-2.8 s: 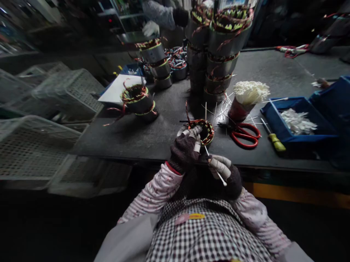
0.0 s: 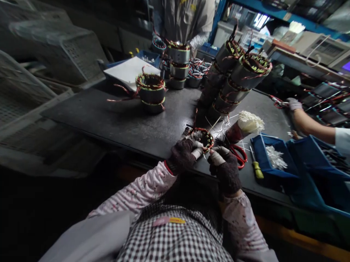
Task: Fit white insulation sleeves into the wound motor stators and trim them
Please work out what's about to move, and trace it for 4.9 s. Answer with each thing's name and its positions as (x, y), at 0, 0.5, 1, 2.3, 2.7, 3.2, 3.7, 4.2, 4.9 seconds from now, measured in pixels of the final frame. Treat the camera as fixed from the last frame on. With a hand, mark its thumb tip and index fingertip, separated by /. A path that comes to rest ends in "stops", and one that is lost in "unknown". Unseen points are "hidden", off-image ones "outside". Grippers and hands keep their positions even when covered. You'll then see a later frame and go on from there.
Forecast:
left hand: (200, 147)/(203, 136) (202, 148)/(202, 145) (202, 148)/(203, 143) (207, 158)/(207, 155) (207, 153)/(208, 153) (208, 154)/(211, 153) (212, 149)/(209, 149) (206, 148)/(207, 146) (207, 157)/(211, 152)
right hand: (209, 149)/(210, 153) (208, 147)/(209, 151) (207, 147)/(209, 151) (207, 154)/(203, 150) (214, 146)/(212, 145) (211, 153)/(209, 153) (209, 149)/(207, 148) (215, 145)/(212, 146) (212, 154)/(208, 151)

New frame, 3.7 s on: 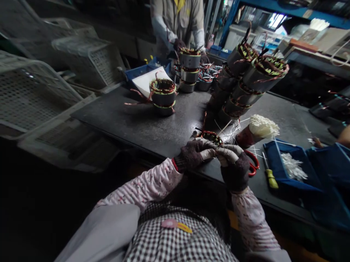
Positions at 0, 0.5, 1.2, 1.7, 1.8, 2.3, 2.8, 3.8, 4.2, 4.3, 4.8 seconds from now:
wound motor stator: (210, 141) (208, 143) (208, 145) (206, 146) (206, 147) (209, 147) stops
red-handled scissors: (251, 161) (251, 161) (251, 161) (251, 161) (251, 161) (251, 161) (251, 161) (241, 157) (238, 170) (238, 170) (237, 161)
left hand: (222, 153)/(218, 152) (215, 152)/(216, 150) (216, 161)/(220, 156) (212, 160)/(216, 147) (211, 162)/(215, 148) (212, 160)/(214, 148) (216, 167)/(216, 151) (208, 153)/(208, 144) (204, 156)/(206, 148) stops
right hand: (218, 153)/(216, 151) (224, 149)/(221, 150) (221, 159)/(217, 155) unknown

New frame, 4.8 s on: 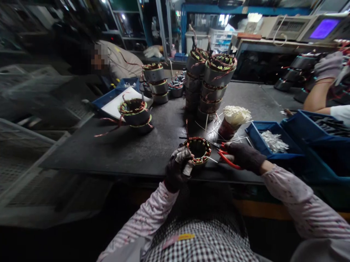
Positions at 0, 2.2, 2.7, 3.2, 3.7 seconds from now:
wound motor stator: (197, 151) (180, 124) stops
wound motor stator: (135, 112) (177, 156) (197, 151) (201, 148) (201, 147)
red-handled scissors: (224, 154) hidden (230, 151) stops
left hand: (190, 161)/(191, 155) (185, 167)/(187, 155) (190, 161)/(193, 152) (193, 159)/(197, 151) (196, 162)/(191, 150)

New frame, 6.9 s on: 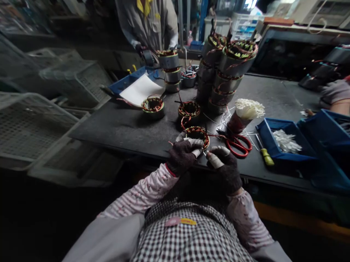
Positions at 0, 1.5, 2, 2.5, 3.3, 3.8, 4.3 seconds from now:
thin white plastic strip: (205, 153) hidden (216, 137) (213, 140) (210, 126) hidden hidden
thin white plastic strip: hidden hidden hidden hidden (255, 114) (219, 155) (211, 151)
left hand: (202, 148)/(203, 145) (204, 153)/(204, 150) (192, 154)/(190, 143) (187, 151)/(196, 153) (201, 152)/(201, 150) (201, 146)/(205, 140) (205, 144)/(206, 142)

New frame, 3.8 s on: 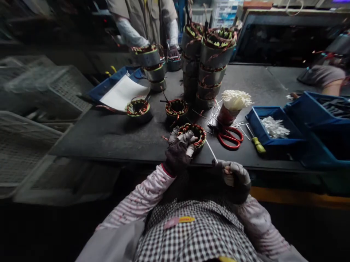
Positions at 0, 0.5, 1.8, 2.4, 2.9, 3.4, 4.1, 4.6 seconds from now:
thin white plastic strip: (212, 151) (202, 149) (201, 151) (198, 131) (204, 124) (206, 121) hidden hidden
thin white plastic strip: hidden hidden hidden (256, 111) (254, 128) (230, 140) (199, 156) (199, 152)
left hand: (192, 144)/(195, 138) (196, 142)/(197, 140) (199, 146)/(198, 146) (201, 143)/(199, 144) (194, 147)/(198, 137) (196, 146)/(198, 136) (194, 140)/(196, 139) (195, 138)/(199, 133)
right hand: (227, 169)/(223, 167) (204, 151)/(205, 149) (203, 152)/(203, 153) (252, 111)/(252, 115) (267, 130)/(269, 133) unknown

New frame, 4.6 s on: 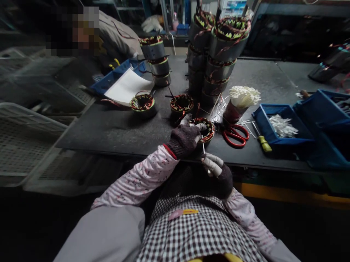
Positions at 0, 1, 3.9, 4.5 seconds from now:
wound motor stator: (202, 132) (198, 132) (204, 135) (202, 139)
red-handled scissors: (232, 134) (232, 134) (231, 140) (239, 150)
left hand: (200, 134)/(204, 129) (201, 139)/(205, 138) (200, 146)/(197, 131) (201, 145)/(196, 124)

